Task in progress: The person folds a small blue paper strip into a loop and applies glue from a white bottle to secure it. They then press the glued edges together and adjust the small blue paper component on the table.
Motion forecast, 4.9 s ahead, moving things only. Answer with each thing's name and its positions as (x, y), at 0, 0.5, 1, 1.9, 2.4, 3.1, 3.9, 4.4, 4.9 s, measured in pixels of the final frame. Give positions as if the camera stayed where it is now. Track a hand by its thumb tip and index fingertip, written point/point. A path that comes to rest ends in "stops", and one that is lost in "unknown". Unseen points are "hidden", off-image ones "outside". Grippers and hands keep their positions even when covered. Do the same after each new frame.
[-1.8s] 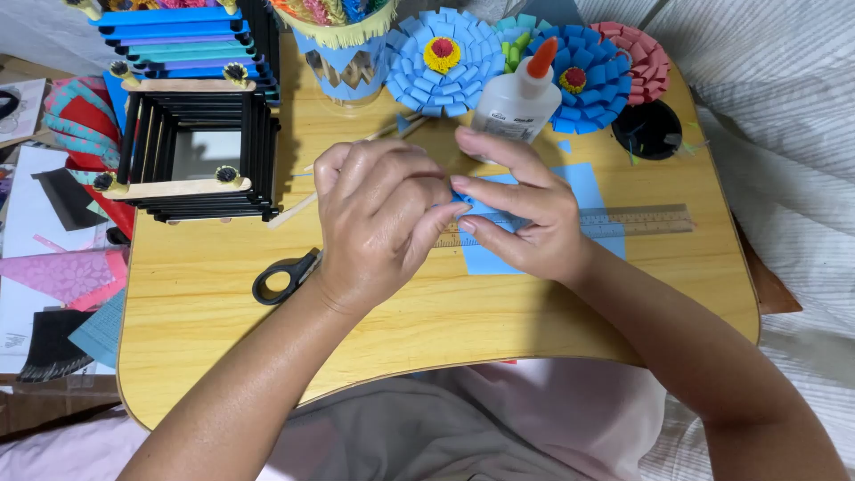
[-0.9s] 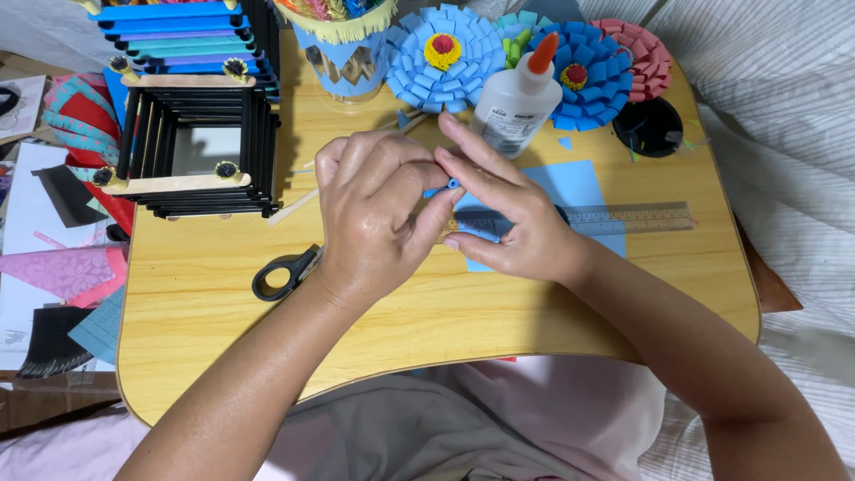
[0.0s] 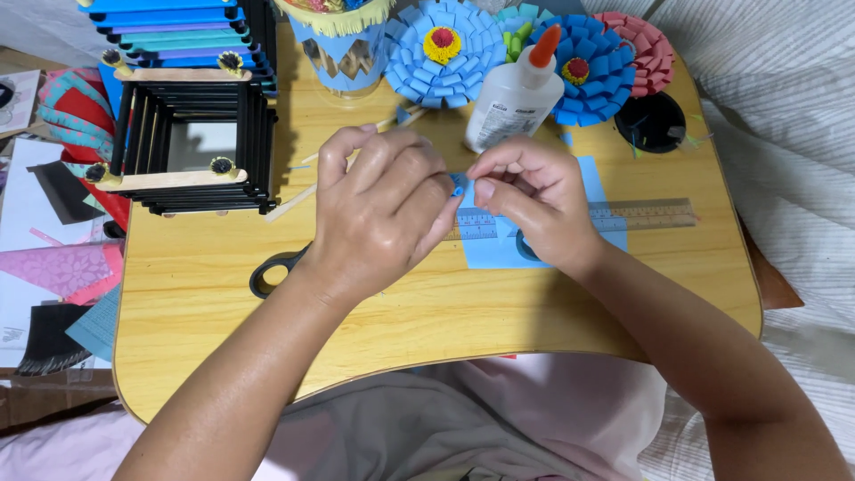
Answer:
small blue fringed paper strip: (458, 184) (461, 187) (461, 187) (465, 181) (467, 178) (470, 177) (475, 190) (485, 168) (460, 166)
left hand: (456, 178)/(437, 195) (456, 181)/(444, 207) (456, 181)/(442, 209) (467, 191)/(451, 203) (465, 192)/(448, 216) (495, 231)/(448, 123) (466, 198)/(483, 167) (470, 196)/(479, 190) (445, 173)/(428, 133)
right hand: (478, 183)/(473, 179) (471, 179)/(467, 180) (465, 186)/(470, 175) (466, 184)/(470, 179) (468, 188)/(479, 171) (481, 184)/(514, 167) (486, 191)/(510, 157) (490, 177)/(518, 145) (476, 184)/(486, 131)

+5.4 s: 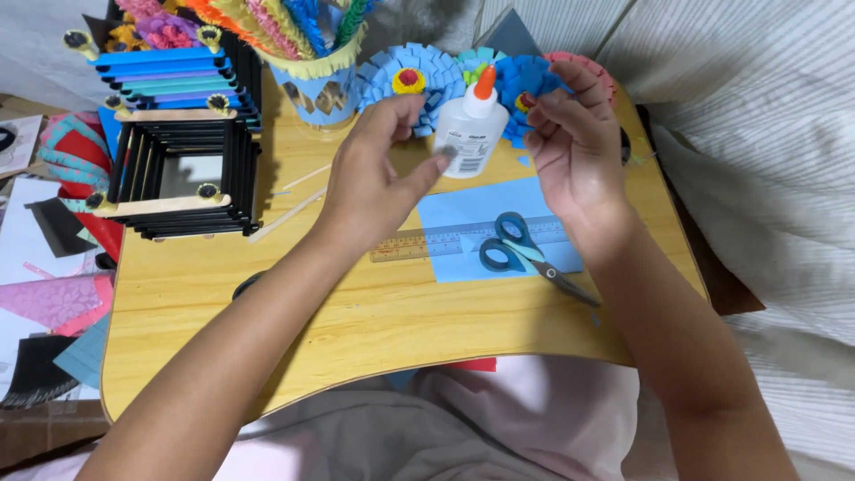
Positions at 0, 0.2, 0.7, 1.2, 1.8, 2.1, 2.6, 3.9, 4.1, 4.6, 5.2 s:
small blue fringed paper strip: hidden hidden hidden hidden hidden hidden hidden hidden hidden (427, 157) (447, 141)
white glue bottle with orange cap: (469, 131) (469, 128) (479, 128) (456, 187) (441, 198) (435, 201) (448, 200) (442, 207) (438, 207) (445, 198) (445, 183)
left hand: (446, 157)/(424, 108) (481, 160)/(449, 74) (500, 86)/(497, 91) (472, 164)/(476, 167) (446, 189)/(443, 175) (449, 190)/(434, 183) (424, 193)/(450, 165) (437, 198)/(448, 186) (438, 198)/(440, 183) (429, 196)/(427, 193) (395, 185)/(397, 177)
right hand: (543, 98)/(553, 70) (534, 100)/(557, 96) (532, 101)/(531, 92) (428, 219)/(435, 174) (413, 207)/(421, 192) (412, 213)/(418, 192) (414, 213)/(422, 195) (405, 213)/(420, 207) (402, 215)/(414, 205) (422, 198)/(426, 185) (444, 179)/(447, 158)

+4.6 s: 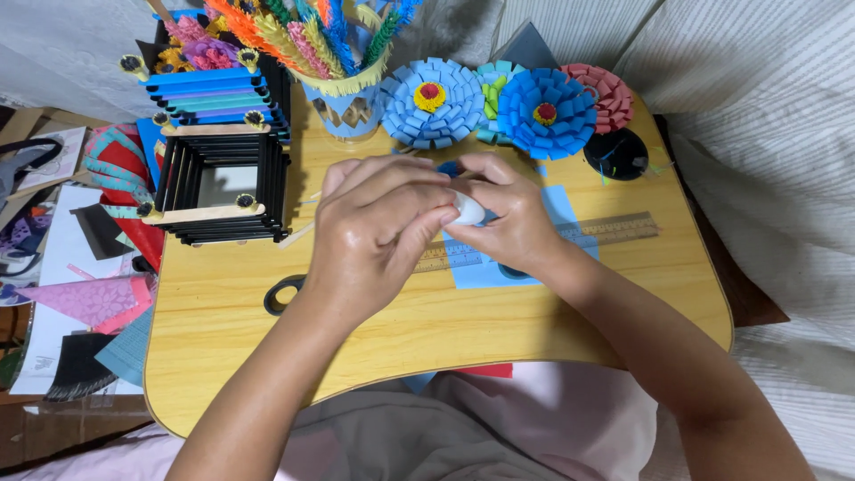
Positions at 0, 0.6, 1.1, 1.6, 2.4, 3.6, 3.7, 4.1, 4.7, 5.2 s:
small blue fringed paper strip: (449, 168) (468, 153) (472, 150) (474, 151) (478, 145) (472, 151) (470, 153) (470, 154) (465, 152) (445, 164)
white glue bottle with orange cap: (468, 208) (468, 194) (468, 192) (467, 191) (469, 187) (462, 191) (462, 192) (467, 191) (473, 190) (464, 196)
left hand: (454, 207)/(453, 205) (422, 197)/(424, 189) (410, 193)/(421, 199) (413, 194)/(413, 202) (409, 191)/(410, 200) (400, 193)/(398, 198) (398, 195)/(401, 200) (409, 193)/(422, 203) (322, 180)/(326, 183) (411, 225)/(402, 176)
right hand: (444, 208)/(448, 196) (465, 189)/(468, 169) (468, 181)/(474, 169) (468, 181)/(480, 173) (471, 174)/(484, 171) (464, 184)/(472, 166) (462, 183)/(469, 169) (460, 182)/(466, 168) (452, 193)/(460, 170) (440, 218)/(452, 187)

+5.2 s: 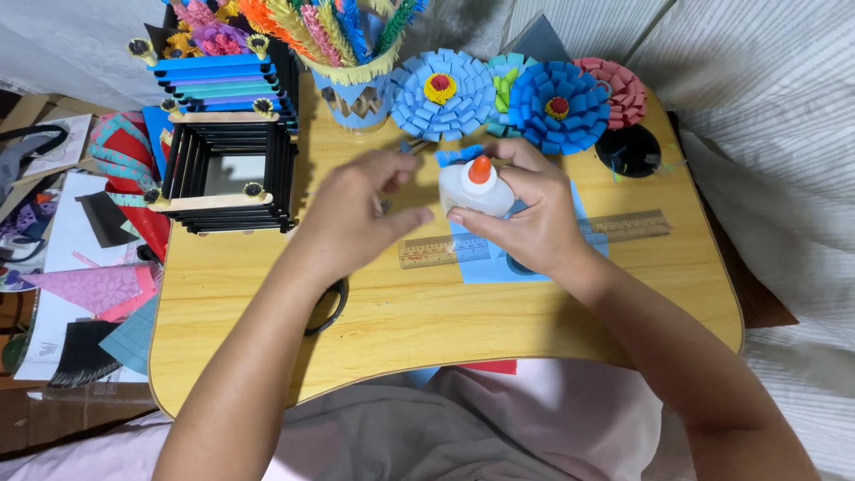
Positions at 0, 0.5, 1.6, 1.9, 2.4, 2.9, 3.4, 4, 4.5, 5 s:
small blue fringed paper strip: (458, 156) (442, 160) (462, 170) (467, 172) (462, 177) (460, 178) (457, 173) (460, 167) (449, 189) (446, 187)
white glue bottle with orange cap: (477, 190) (474, 194) (336, 121) (371, 134) (362, 131) (364, 133) (326, 126) (366, 132) (386, 156) (405, 135)
left hand: (422, 218)/(414, 168) (473, 245)/(464, 219) (325, 114)/(320, 97) (379, 136)/(348, 113) (372, 132)/(340, 119) (375, 133)/(341, 121) (360, 140)/(301, 124) (398, 146)/(351, 106) (365, 118)/(382, 135) (444, 172)/(411, 128)
right hand: (451, 211)/(464, 181) (476, 204)/(473, 193) (476, 184)/(470, 174) (475, 191)/(469, 181) (473, 192)/(467, 184) (472, 195)/(466, 184) (475, 188)/(472, 180) (477, 182)/(471, 174) (469, 192)/(454, 191) (466, 189)/(456, 184)

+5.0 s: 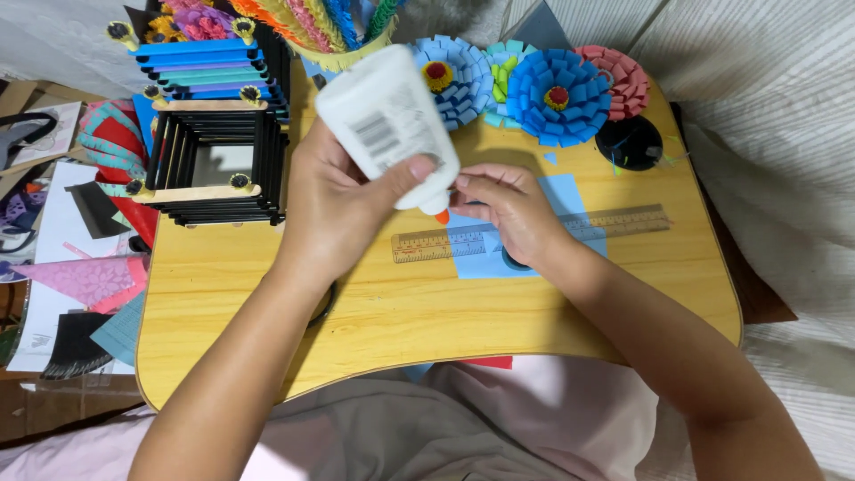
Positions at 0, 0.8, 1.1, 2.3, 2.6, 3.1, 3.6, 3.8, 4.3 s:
white glue bottle with orange cap: (391, 127) (378, 117) (408, 131) (329, 104) (326, 104) (325, 104) (327, 104) (323, 103) (317, 102)
left hand: (432, 165)/(399, 119) (415, 156)/(380, 103) (421, 158)/(391, 114) (349, 108)/(328, 95) (346, 107)/(324, 93) (346, 109)/(324, 93) (353, 114)/(327, 97) (350, 114)/(325, 97) (345, 111)/(319, 94)
right hand: (459, 182)/(449, 177) (457, 191)/(447, 177) (457, 189)/(445, 176) (465, 188)/(450, 176) (468, 190)/(453, 177) (466, 194)/(451, 179) (468, 194)/(452, 180) (470, 191)/(451, 177) (482, 181)/(462, 179)

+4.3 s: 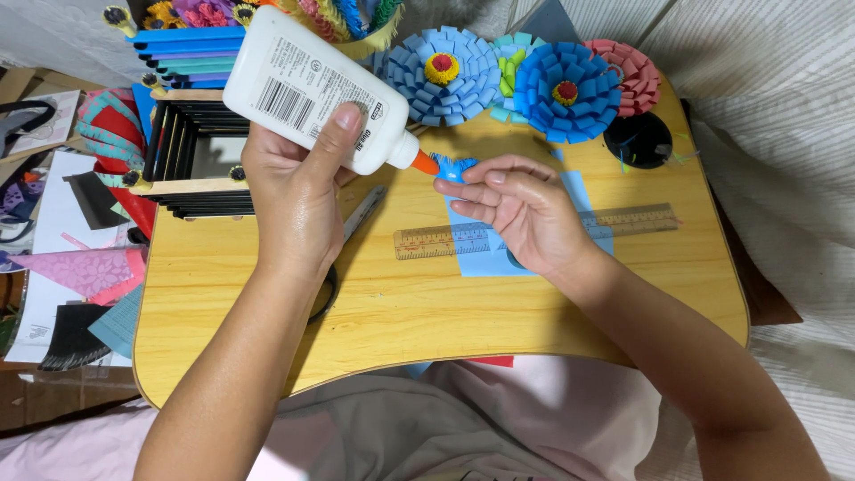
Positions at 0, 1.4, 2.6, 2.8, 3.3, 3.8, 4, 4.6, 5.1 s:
small blue fringed paper strip: (453, 168) (458, 168) (511, 112) (511, 114) (488, 134) (481, 136) (478, 142) (458, 162) (444, 206)
white glue bottle with orange cap: (323, 94) (324, 94) (416, 92) (425, 110) (419, 128) (412, 121) (401, 112) stops
left hand: (352, 104)/(325, 85) (357, 115)/(333, 95) (408, 130)/(430, 124) (407, 137)/(442, 136) (443, 212)/(431, 212) (426, 169)/(392, 132) (405, 160)/(385, 131) (432, 212)/(435, 191) (419, 186)/(442, 177)
right hand: (491, 178)/(470, 176) (496, 172)/(475, 173) (546, 118)/(526, 119) (542, 118)/(520, 119) (527, 141)/(506, 144) (519, 142)/(499, 145) (515, 146)/(495, 149) (485, 174)/(473, 169) (472, 206)/(455, 210)

